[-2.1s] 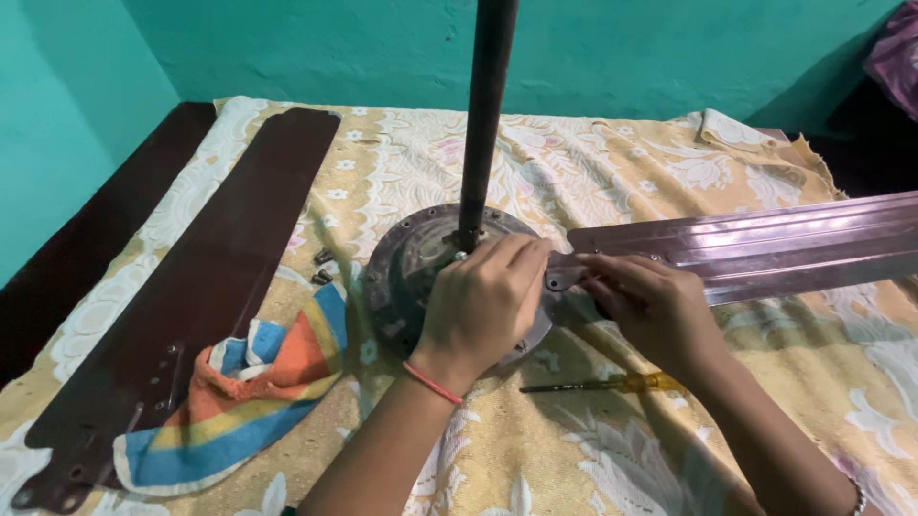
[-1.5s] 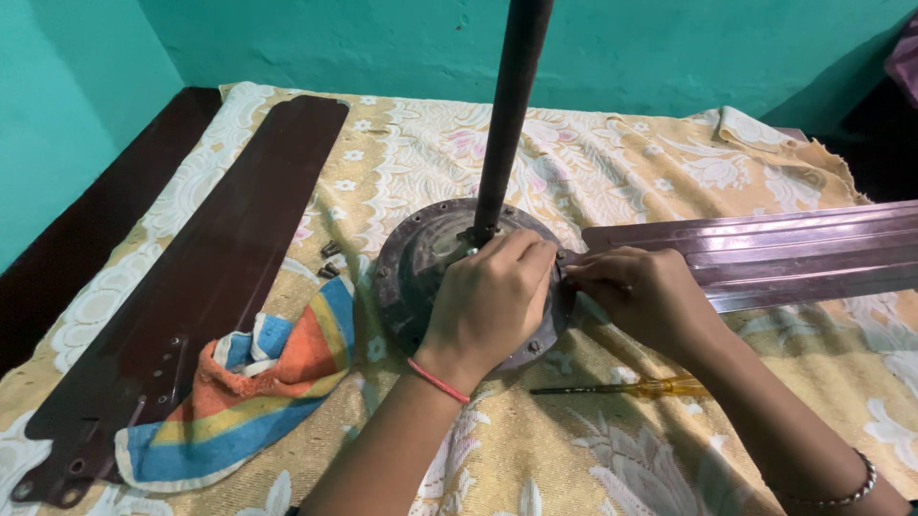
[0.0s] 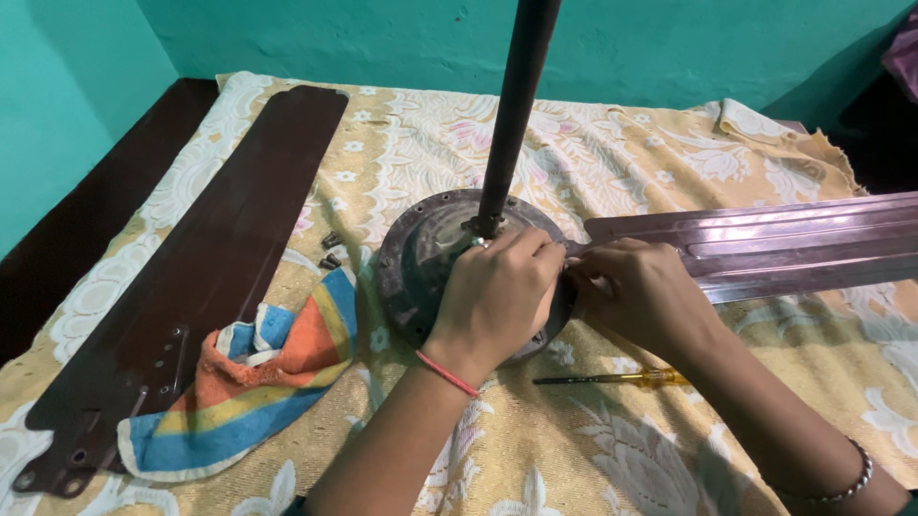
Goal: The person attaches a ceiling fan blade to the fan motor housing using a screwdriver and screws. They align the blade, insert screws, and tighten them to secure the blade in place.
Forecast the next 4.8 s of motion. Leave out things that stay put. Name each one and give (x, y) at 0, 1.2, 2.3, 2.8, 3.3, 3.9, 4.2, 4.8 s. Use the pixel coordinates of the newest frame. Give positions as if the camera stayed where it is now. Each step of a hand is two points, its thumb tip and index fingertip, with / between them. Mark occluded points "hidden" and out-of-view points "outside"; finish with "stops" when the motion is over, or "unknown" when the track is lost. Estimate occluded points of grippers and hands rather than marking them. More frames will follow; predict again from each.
glossy maroon ribbed fan blade: (760, 249) (772, 251) (783, 244) (826, 243) (835, 243) (840, 242) (839, 243) (832, 241)
yellow-handled screwdriver: (628, 378) (628, 378) (639, 486) (582, 183) (603, 182) (611, 176) (610, 174) (617, 175)
left hand: (553, 268)/(552, 266) (579, 314)/(569, 331) (623, 510)/(646, 491) (601, 196)/(585, 147) (623, 194)/(604, 130) (636, 188)/(615, 132) (633, 186)/(613, 128) (638, 187)/(622, 128)
right hand: (580, 285)/(573, 264) (590, 282)/(580, 271) (588, 280)/(576, 232) (581, 280)/(569, 232) (584, 282)/(569, 234) (582, 283)/(584, 264) (585, 285)/(574, 243) (580, 287)/(578, 262)

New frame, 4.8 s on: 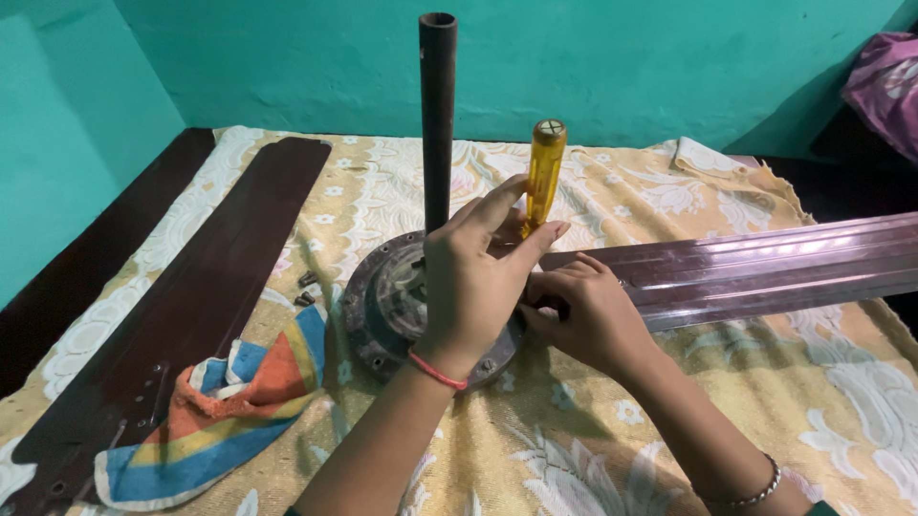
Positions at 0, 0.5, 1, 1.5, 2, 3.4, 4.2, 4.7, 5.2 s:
glossy maroon ribbed fan blade: (746, 272) (748, 277) (759, 275) (766, 277) (761, 279) (771, 281) (774, 281) (781, 283) (784, 273)
yellow-handled screwdriver: (535, 216) (536, 217) (557, 217) (552, 201) (555, 207) (550, 214) (556, 213) stops
left hand: (555, 227)/(535, 176) (557, 225)/(535, 171) (589, 210)/(563, 112) (586, 186)/(569, 99) (590, 196)/(573, 116) (580, 175)/(565, 94) (594, 186)/(580, 99) (604, 179)/(605, 88) (597, 178)/(591, 88)
right hand: (528, 317)/(526, 293) (530, 318)/(533, 299) (529, 315)/(538, 302) (528, 312)/(532, 297) (529, 315)/(530, 302) (526, 314)/(535, 295) (527, 313)/(534, 293) (529, 315)/(534, 296) (575, 319)/(594, 346)

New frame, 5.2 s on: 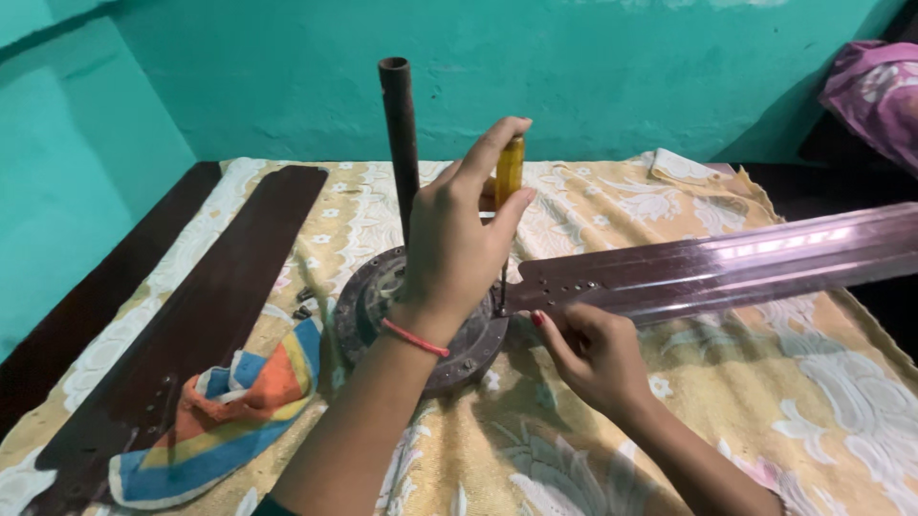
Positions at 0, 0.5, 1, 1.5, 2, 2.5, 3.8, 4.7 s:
left hand: (537, 192)/(521, 118) (533, 196)/(516, 120) (540, 182)/(517, 130) (548, 176)/(531, 125) (561, 184)/(556, 126) (545, 171)/(536, 109) (539, 177)/(526, 118) (543, 158)/(538, 116)
right hand: (544, 322)/(563, 348) (617, 299)/(596, 311) (608, 310)/(602, 311) (602, 314)/(588, 316) (598, 313)/(582, 321) (594, 321)/(580, 325) (586, 327)/(578, 341) (582, 321)/(576, 334)

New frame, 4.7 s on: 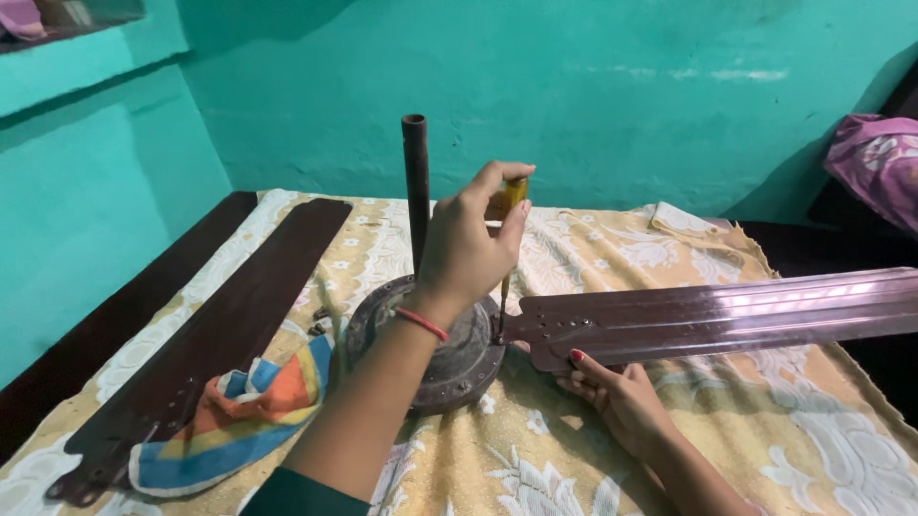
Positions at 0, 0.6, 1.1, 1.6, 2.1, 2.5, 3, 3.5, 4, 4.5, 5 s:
left hand: (536, 200)/(532, 165) (534, 205)/(526, 175) (545, 201)/(537, 181) (529, 196)/(531, 164) (536, 198)/(539, 166) (537, 199)/(539, 160) (553, 215)/(548, 173) (541, 209)/(535, 178) (548, 206)/(542, 180) (538, 204)/(524, 181) (546, 207)/(537, 179)

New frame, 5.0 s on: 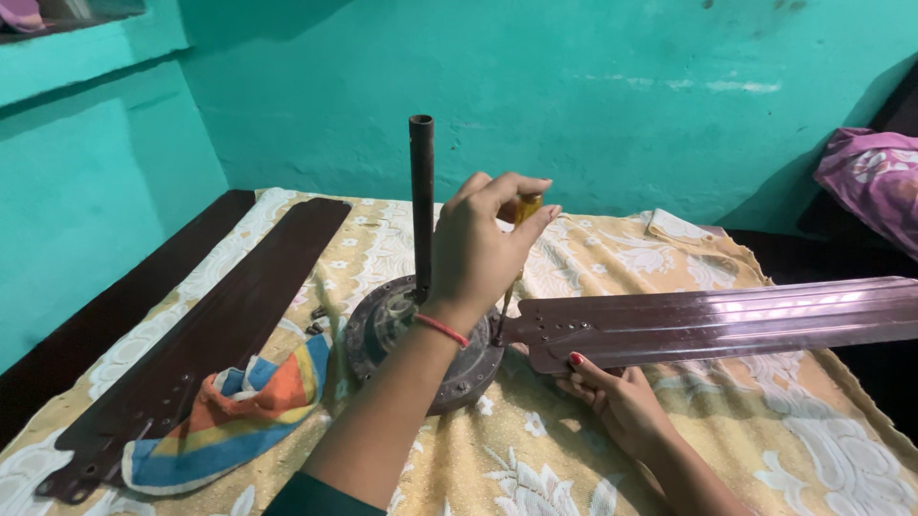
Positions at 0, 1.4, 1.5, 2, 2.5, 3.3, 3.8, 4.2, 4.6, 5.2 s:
left hand: (551, 213)/(543, 186) (557, 223)/(566, 184) (559, 227)/(569, 183) (546, 240)/(533, 169) (508, 305)/(495, 277) (505, 325)/(493, 326) (491, 328)/(487, 335) (486, 295)/(488, 292) (530, 197)/(506, 196) (534, 202)/(508, 196)
right hand: (581, 357)/(573, 369) (609, 351)/(595, 355) (647, 345)/(654, 341) (603, 318)/(629, 266) (483, 226)/(478, 213) (497, 260)/(485, 227) (498, 301)/(492, 287) (500, 304)/(497, 285) (498, 303)/(494, 289) (496, 311)/(493, 298)

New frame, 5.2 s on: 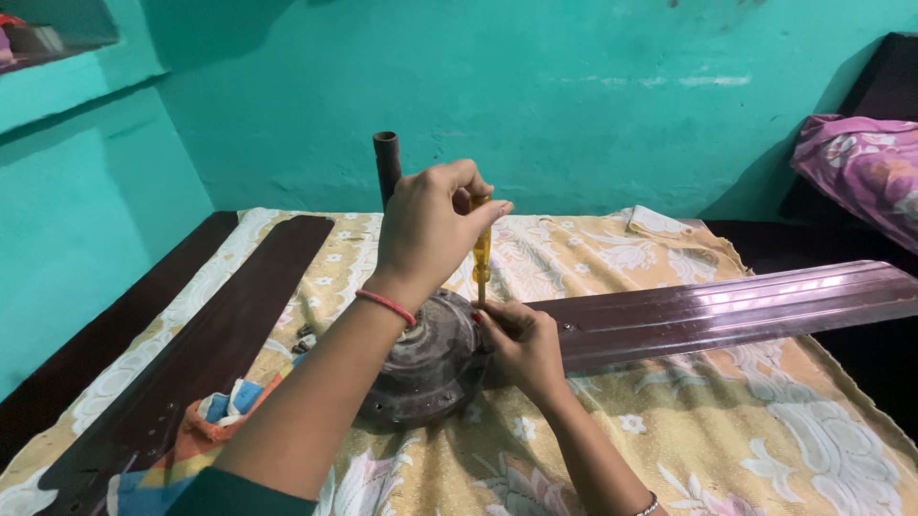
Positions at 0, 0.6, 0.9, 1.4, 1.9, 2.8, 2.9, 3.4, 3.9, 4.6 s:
left hand: (506, 205)/(481, 201) (505, 207)/(485, 198) (510, 204)/(499, 194) (517, 211)/(506, 190) (512, 216)/(515, 194) (530, 225)/(525, 193) (528, 224)/(529, 192) (523, 223)/(521, 189) (519, 230)/(512, 190) (518, 228)/(526, 180)
right hand: (480, 316)/(477, 303) (481, 318)/(478, 306) (484, 320)/(481, 308) (482, 320)/(485, 314) (483, 325)/(484, 316) (480, 326)/(487, 326) (480, 326)/(488, 326) (485, 329)/(482, 321) (484, 325)/(488, 323) (483, 326)/(489, 325)

